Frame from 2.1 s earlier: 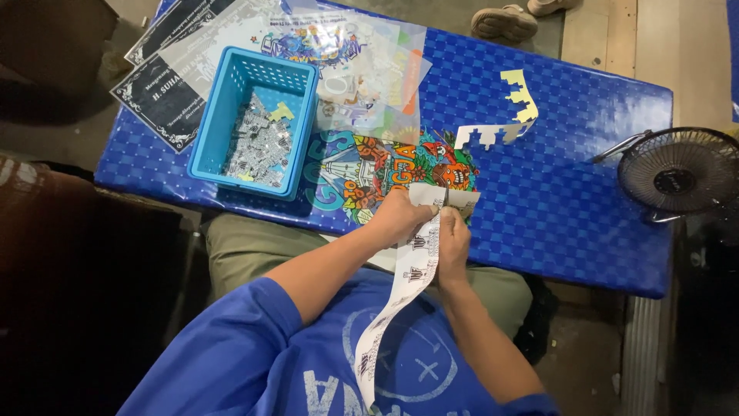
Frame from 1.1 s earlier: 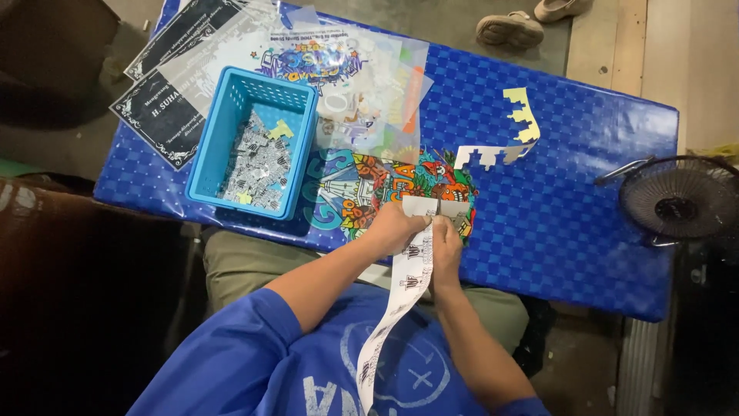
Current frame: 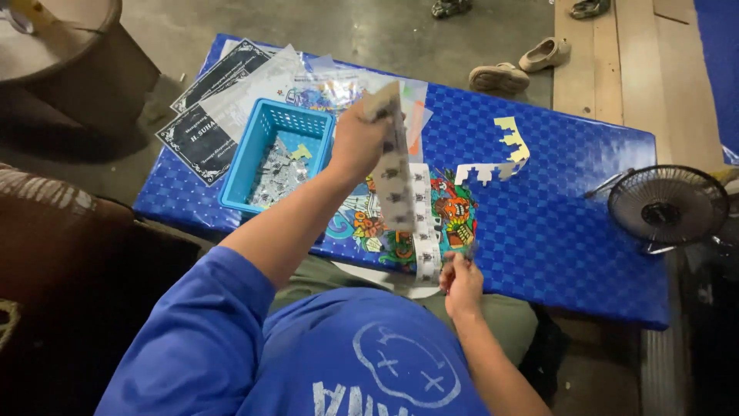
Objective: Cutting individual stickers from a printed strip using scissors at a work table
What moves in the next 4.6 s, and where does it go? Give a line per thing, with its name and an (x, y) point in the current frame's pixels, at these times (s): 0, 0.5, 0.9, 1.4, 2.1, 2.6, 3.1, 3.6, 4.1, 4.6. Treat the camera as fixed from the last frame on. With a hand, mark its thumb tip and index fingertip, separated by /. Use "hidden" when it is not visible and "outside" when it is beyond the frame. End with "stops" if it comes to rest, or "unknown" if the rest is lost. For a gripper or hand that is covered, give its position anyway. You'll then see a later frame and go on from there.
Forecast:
red-handled scissors: (461, 254) (432, 263) (475, 266) (444, 259) (480, 238) (454, 223) (469, 208) (467, 223) stops
white printed sticker strip with yellow backing: (394, 179) (417, 244) (444, 230) (461, 247) (416, 230) (410, 184) (412, 196) (406, 211) (449, 211) (415, 198)
left hand: (388, 123)/(384, 111) (450, 225)/(444, 203) (376, 225)/(377, 228) (379, 241)/(382, 252) (351, 217)/(352, 206) (378, 218)/(376, 185) (380, 234)/(375, 206) (379, 233)/(373, 202) (398, 223)/(396, 222) (373, 206)/(375, 201)
right hand: (457, 253)/(446, 257) (420, 255)/(417, 255) (482, 246)/(476, 226) (430, 252)/(429, 228) (474, 240)/(468, 234) (443, 246)/(447, 238) (474, 238)/(484, 223) (460, 237)/(473, 217) (410, 227)/(403, 217) (509, 206)/(499, 215)

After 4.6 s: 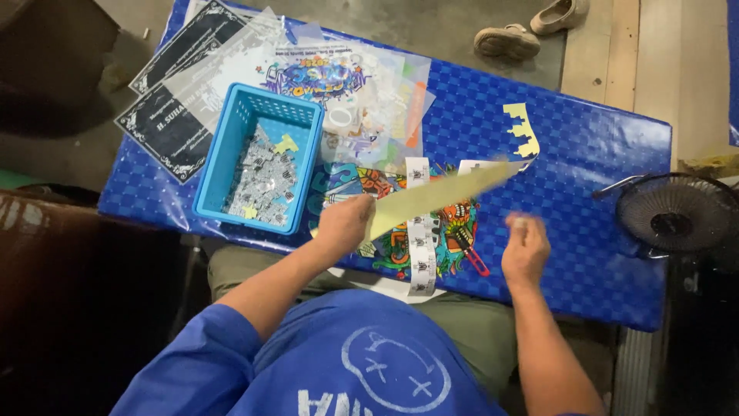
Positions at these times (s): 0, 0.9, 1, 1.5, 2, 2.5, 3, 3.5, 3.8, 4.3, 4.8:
red-handled scissors: (471, 254) (471, 254) (471, 254) (471, 254) (471, 254) (471, 254) (471, 254) (471, 254) (471, 254) (468, 244) (465, 235)
white printed sticker strip with yellow backing: (416, 202) (412, 245) (421, 244) (405, 245) (396, 184) (383, 180) (387, 168) stops
white printed sticker strip with yellow backing: (420, 229) (420, 229) (420, 229) (420, 229) (420, 229) (435, 219) (428, 238) (424, 226) (421, 229) (428, 196) (381, 214)
left hand: (368, 212)/(370, 206) (380, 256)/(376, 244) (359, 250)/(354, 241) (331, 240)/(332, 241) (326, 214)/(333, 207) (367, 249)/(368, 247) (386, 261)/(388, 251) (362, 239)/(370, 235) (386, 239)/(384, 244) (371, 183)/(373, 154) (404, 231)/(398, 235)
right hand: (522, 218)/(510, 226) (447, 233)/(448, 225) (458, 236)/(462, 228) (472, 246)/(476, 238) (474, 226)/(470, 227) (432, 257)/(441, 243) (436, 239)/(434, 222) (477, 235)/(487, 224) (412, 240)/(420, 220) (472, 241)/(468, 236) (454, 241)/(453, 233)

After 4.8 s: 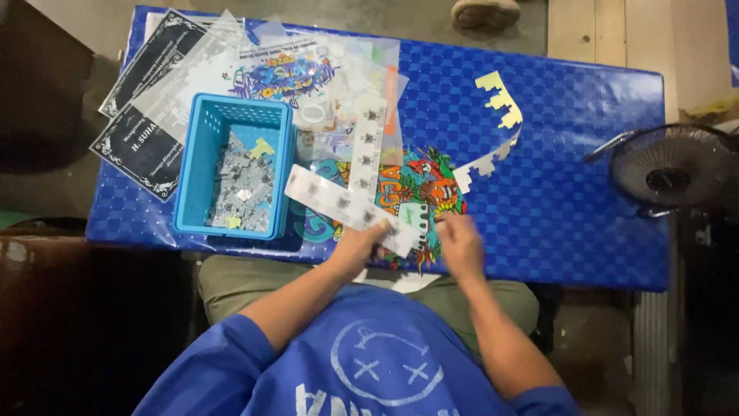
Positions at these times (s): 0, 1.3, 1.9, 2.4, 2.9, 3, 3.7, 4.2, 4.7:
red-handled scissors: (445, 220) (455, 217) (443, 235) (430, 273) (416, 270) (414, 270) (416, 269) (414, 253) (415, 253)
white printed sticker strip with yellow backing: (352, 209) (360, 206) (359, 223) (347, 212) stops
left hand: (387, 222)/(383, 227) (417, 216)/(416, 236) (410, 239)/(404, 258) (399, 208)/(406, 227) (402, 211)/(409, 229) (403, 210)/(410, 226) (401, 210)/(408, 229) (392, 204)/(402, 227) (404, 205)/(413, 231)
right hand: (441, 226)/(440, 218) (435, 220)/(436, 226) (430, 233)/(428, 247) (435, 254)/(412, 251) (422, 258)/(403, 256) (421, 256)/(401, 255) (422, 254)/(400, 253) (424, 250)/(402, 260) (423, 246)/(400, 254)

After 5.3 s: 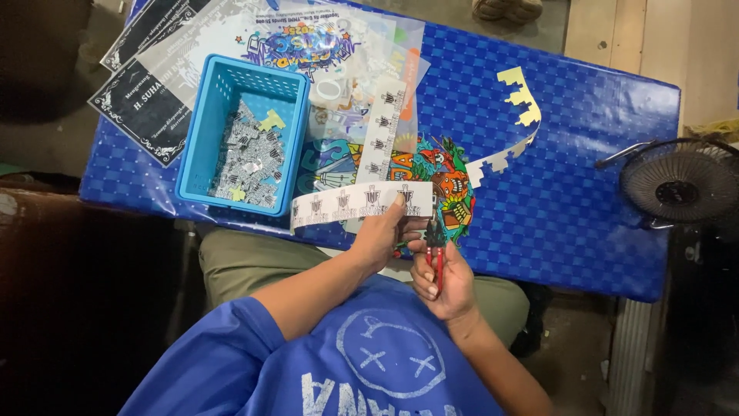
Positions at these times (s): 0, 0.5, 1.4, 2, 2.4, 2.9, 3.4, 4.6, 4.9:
red-handled scissors: (435, 252) (431, 256) (426, 263) (428, 245) (427, 253) (423, 237) (424, 251) (424, 234) (423, 233)
left hand: (401, 194)/(420, 211) (397, 198)/(415, 204) (408, 198)/(420, 208) (402, 196)/(420, 212) (401, 196)/(420, 215) (405, 197)/(416, 217) (407, 195)/(413, 220) (417, 190)/(424, 220) (406, 192)/(419, 220)
right hand: (450, 241)/(410, 245) (439, 250)/(418, 248) (426, 243)/(411, 254) (415, 246)/(423, 247) (436, 247)/(414, 253) (428, 239)/(407, 249) stops

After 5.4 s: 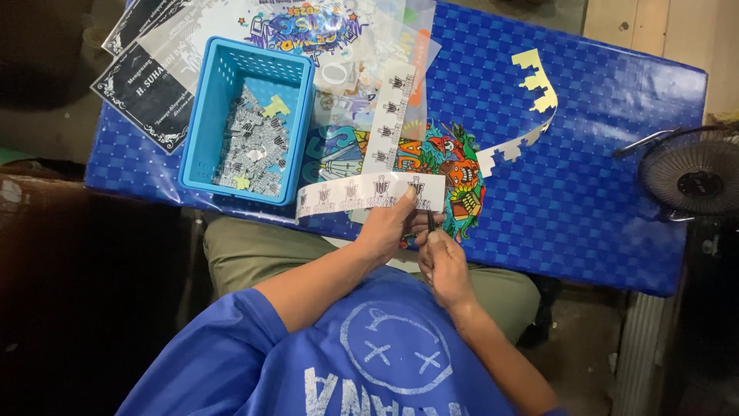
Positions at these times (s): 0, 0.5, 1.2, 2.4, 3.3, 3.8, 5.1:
white printed sticker strip with yellow backing: (366, 191) (366, 190) (366, 190) (368, 194) (367, 199) (368, 200) (380, 173)
left hand: (413, 188)/(430, 206) (412, 187)/(431, 210) (417, 193)/(423, 204) (431, 184)/(436, 218) (437, 176)/(442, 223) (432, 184)/(439, 227) (426, 191)/(424, 206)

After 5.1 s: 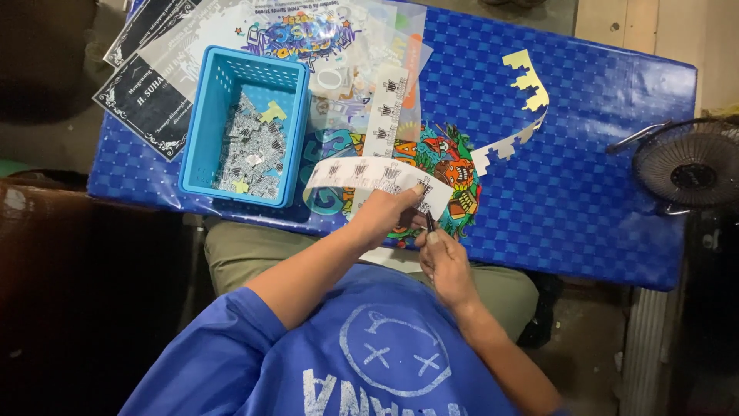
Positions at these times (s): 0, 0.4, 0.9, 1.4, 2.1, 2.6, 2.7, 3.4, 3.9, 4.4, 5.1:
white printed sticker strip with yellow backing: (376, 173) (383, 165) (387, 160) (375, 186) (378, 187) (388, 161) stops
left hand: (422, 190)/(420, 205) (426, 193)/(422, 205) (430, 197)/(423, 209) (429, 201)/(434, 200) (448, 187)/(436, 215) (436, 193)/(426, 210) (439, 190)/(430, 209) (433, 199)/(425, 213) (438, 195)/(427, 212) stops

